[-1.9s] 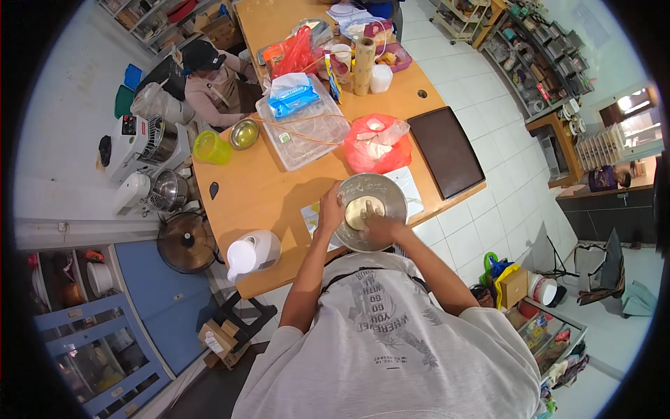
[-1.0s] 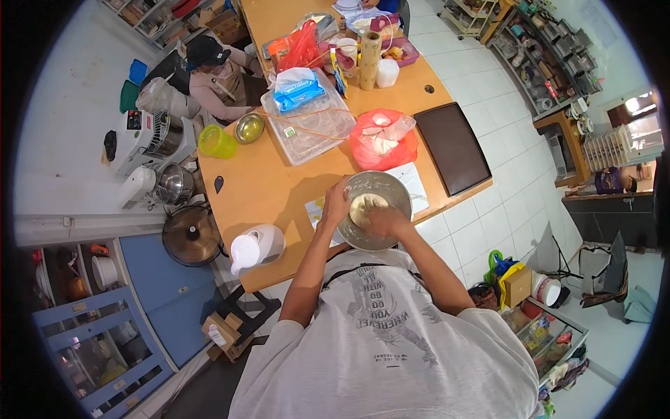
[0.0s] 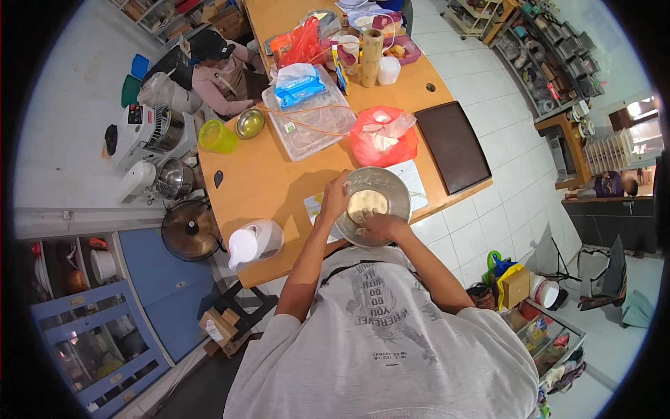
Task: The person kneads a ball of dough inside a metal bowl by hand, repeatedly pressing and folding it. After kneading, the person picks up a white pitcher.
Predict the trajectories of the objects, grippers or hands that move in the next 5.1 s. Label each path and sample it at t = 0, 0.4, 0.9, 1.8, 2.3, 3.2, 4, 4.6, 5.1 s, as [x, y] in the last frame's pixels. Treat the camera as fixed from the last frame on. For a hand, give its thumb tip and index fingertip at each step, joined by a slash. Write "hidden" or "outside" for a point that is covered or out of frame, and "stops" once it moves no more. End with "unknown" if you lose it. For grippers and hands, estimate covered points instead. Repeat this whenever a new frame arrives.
right hand: [354, 229]/[363, 222] [354, 228]/[367, 223] [359, 221]/[363, 206] [358, 224]/[361, 209] [359, 218]/[363, 206] [355, 225]/[355, 208] [362, 228]/[361, 209] [358, 238]/[372, 236] [362, 219]/[372, 204]

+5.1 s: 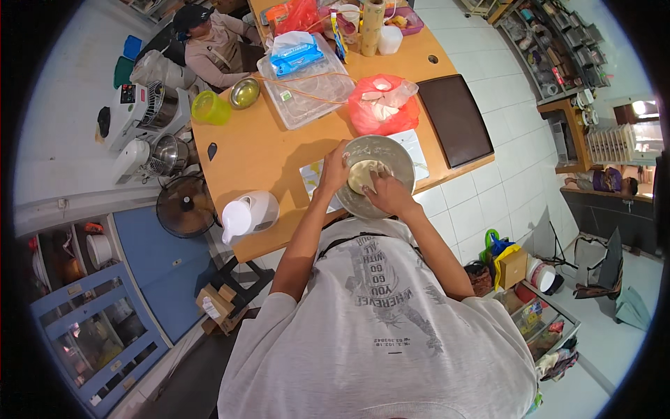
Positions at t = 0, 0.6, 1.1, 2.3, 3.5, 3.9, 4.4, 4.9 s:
right hand: [361, 189]/[373, 173] [363, 185]/[371, 173] [362, 195]/[362, 178] [348, 190]/[351, 171] [359, 203]/[353, 186] [352, 200]/[350, 178] [359, 210]/[354, 190] [354, 202]/[352, 184]

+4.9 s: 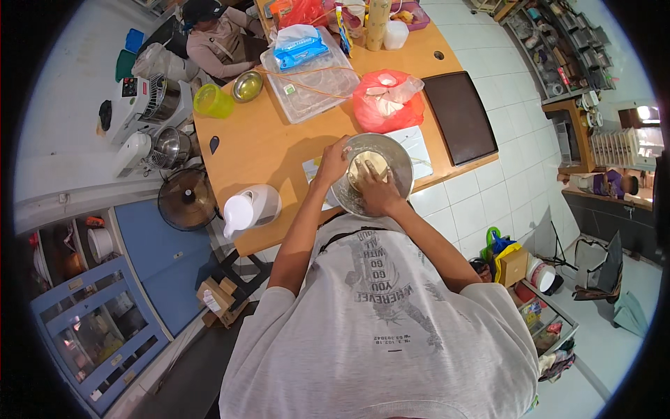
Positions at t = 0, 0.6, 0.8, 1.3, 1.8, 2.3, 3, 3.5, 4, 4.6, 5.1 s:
left hand: [342, 152]/[349, 135] [344, 154]/[350, 137] [344, 153]/[350, 137] [346, 152]/[349, 140] [342, 156]/[344, 140] [343, 161]/[340, 150] [340, 163]/[339, 147] [346, 163]/[346, 144] [345, 159]/[347, 141] [347, 156]/[354, 136] [352, 154]/[356, 135]
right hand: [357, 197]/[355, 179] [359, 196]/[355, 177] [360, 187]/[358, 168] [358, 188]/[364, 164] [359, 185]/[367, 162] [361, 182]/[365, 163] [359, 189]/[363, 166] [363, 193]/[370, 167] [373, 183]/[380, 162] [363, 197]/[362, 168] [359, 199]/[359, 173]

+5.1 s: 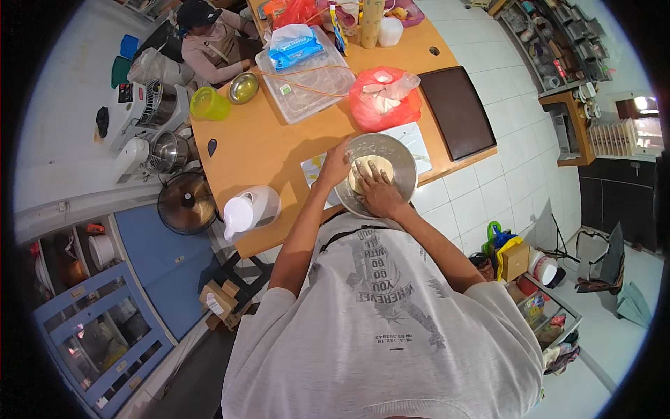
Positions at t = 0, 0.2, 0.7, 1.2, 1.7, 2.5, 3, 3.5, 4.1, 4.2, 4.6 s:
left hand: [349, 153]/[352, 135] [348, 154]/[351, 138] [346, 155]/[348, 139] [340, 160]/[339, 139] [341, 164]/[337, 149] [342, 159]/[341, 144] stops
right hand: [358, 198]/[357, 172] [359, 188]/[360, 170] [364, 185]/[366, 165] [360, 182]/[362, 165] [368, 188]/[366, 177] [360, 192]/[366, 162] [360, 185]/[364, 162] [359, 179]/[363, 157] [361, 173]/[365, 152] [362, 178]/[364, 156] [362, 183]/[369, 158]

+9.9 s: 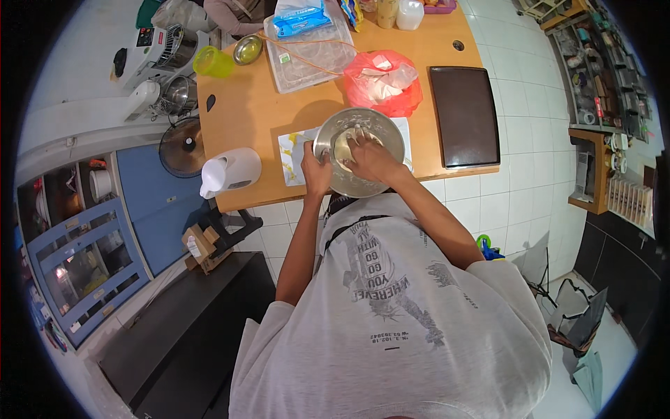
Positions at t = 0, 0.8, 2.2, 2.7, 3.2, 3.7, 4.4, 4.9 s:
ball of pale dough: [356, 150] [360, 150] [362, 145] [361, 145] [361, 145] [352, 145] [333, 150] [329, 150]
metal mixing bowl: [359, 153] [363, 152] [366, 147] [364, 146] [364, 146] [352, 146] [331, 153] [322, 154]
left hand: [321, 154]/[317, 139] [329, 156]/[316, 140] [332, 154]/[322, 134] [333, 153]/[323, 136] [331, 156]/[318, 135] [321, 159]/[309, 137] [297, 154]/[291, 138] [224, 169]/[226, 161]
right hand: [346, 165]/[352, 137] [351, 167]/[356, 141] [360, 164]/[365, 135] [360, 169]/[363, 139] [356, 169]/[359, 141] [356, 172]/[354, 144] [326, 159]/[334, 145] [277, 169]/[284, 151]

